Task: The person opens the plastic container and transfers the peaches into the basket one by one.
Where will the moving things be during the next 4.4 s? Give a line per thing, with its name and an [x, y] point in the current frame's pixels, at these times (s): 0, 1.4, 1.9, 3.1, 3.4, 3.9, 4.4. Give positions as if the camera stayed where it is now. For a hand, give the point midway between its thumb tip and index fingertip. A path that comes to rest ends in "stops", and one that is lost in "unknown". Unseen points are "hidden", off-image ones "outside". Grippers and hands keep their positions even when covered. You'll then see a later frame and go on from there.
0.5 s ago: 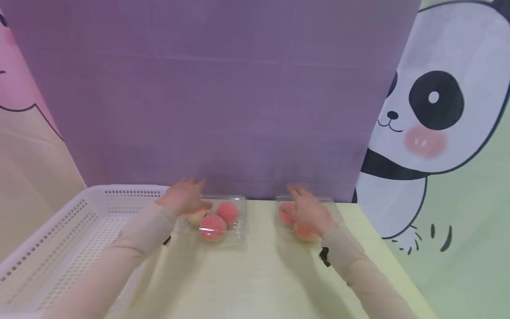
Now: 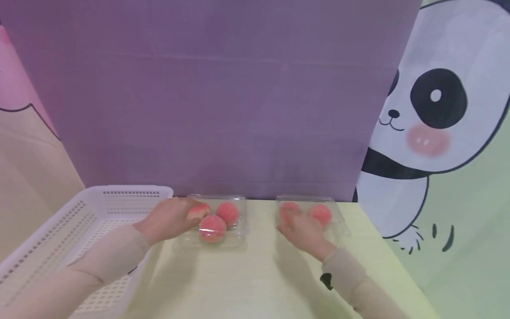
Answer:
left hand: [203, 217] [189, 220] [190, 222] [191, 222] [191, 222] [206, 222] unknown
right hand: [281, 222] [244, 223] [243, 223] unknown

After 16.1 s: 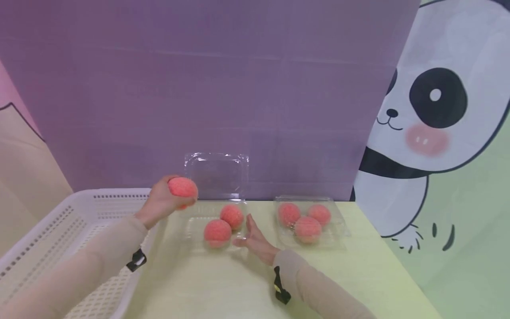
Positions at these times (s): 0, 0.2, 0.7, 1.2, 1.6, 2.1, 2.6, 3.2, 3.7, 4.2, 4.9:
pink and yellow peach: [183, 191] [169, 188] [137, 186] [114, 201] [106, 211] [104, 221] [102, 222] [99, 227] [99, 228] [97, 230] hidden
left hand: [187, 190] [174, 185] [144, 183] [120, 197] [110, 211] [107, 220] [106, 222] [106, 232] [108, 232] [103, 220] [158, 190]

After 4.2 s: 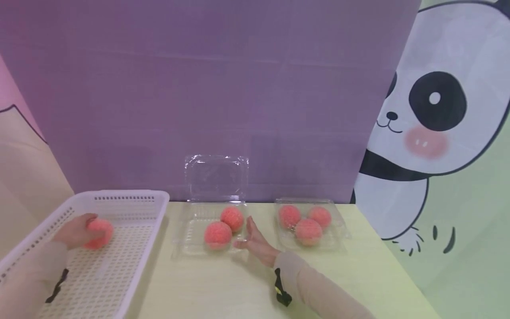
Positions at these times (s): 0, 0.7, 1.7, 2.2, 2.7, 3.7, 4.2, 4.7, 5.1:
pink peach: [218, 236] [218, 236] [218, 236] [219, 234] [218, 235] [216, 234] [217, 234] [218, 233] [217, 223]
left hand: [103, 223] [158, 192] [221, 217] [226, 222] [229, 229] [226, 233] [228, 233] [228, 230] [226, 218]

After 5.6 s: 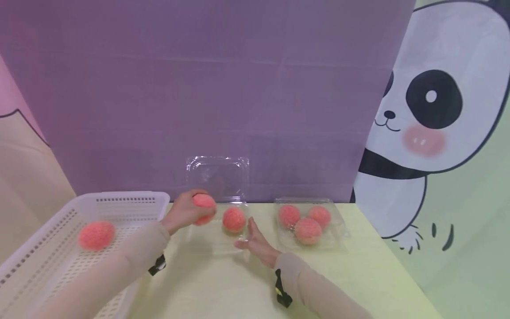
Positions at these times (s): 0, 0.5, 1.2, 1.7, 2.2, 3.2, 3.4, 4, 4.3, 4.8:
pink peach: [202, 209] [176, 203] [136, 211] [135, 221] [136, 227] stops
left hand: [213, 202] [186, 195] [147, 202] [146, 213] [146, 220] [145, 214] [144, 210] [169, 193] [193, 204] [223, 220]

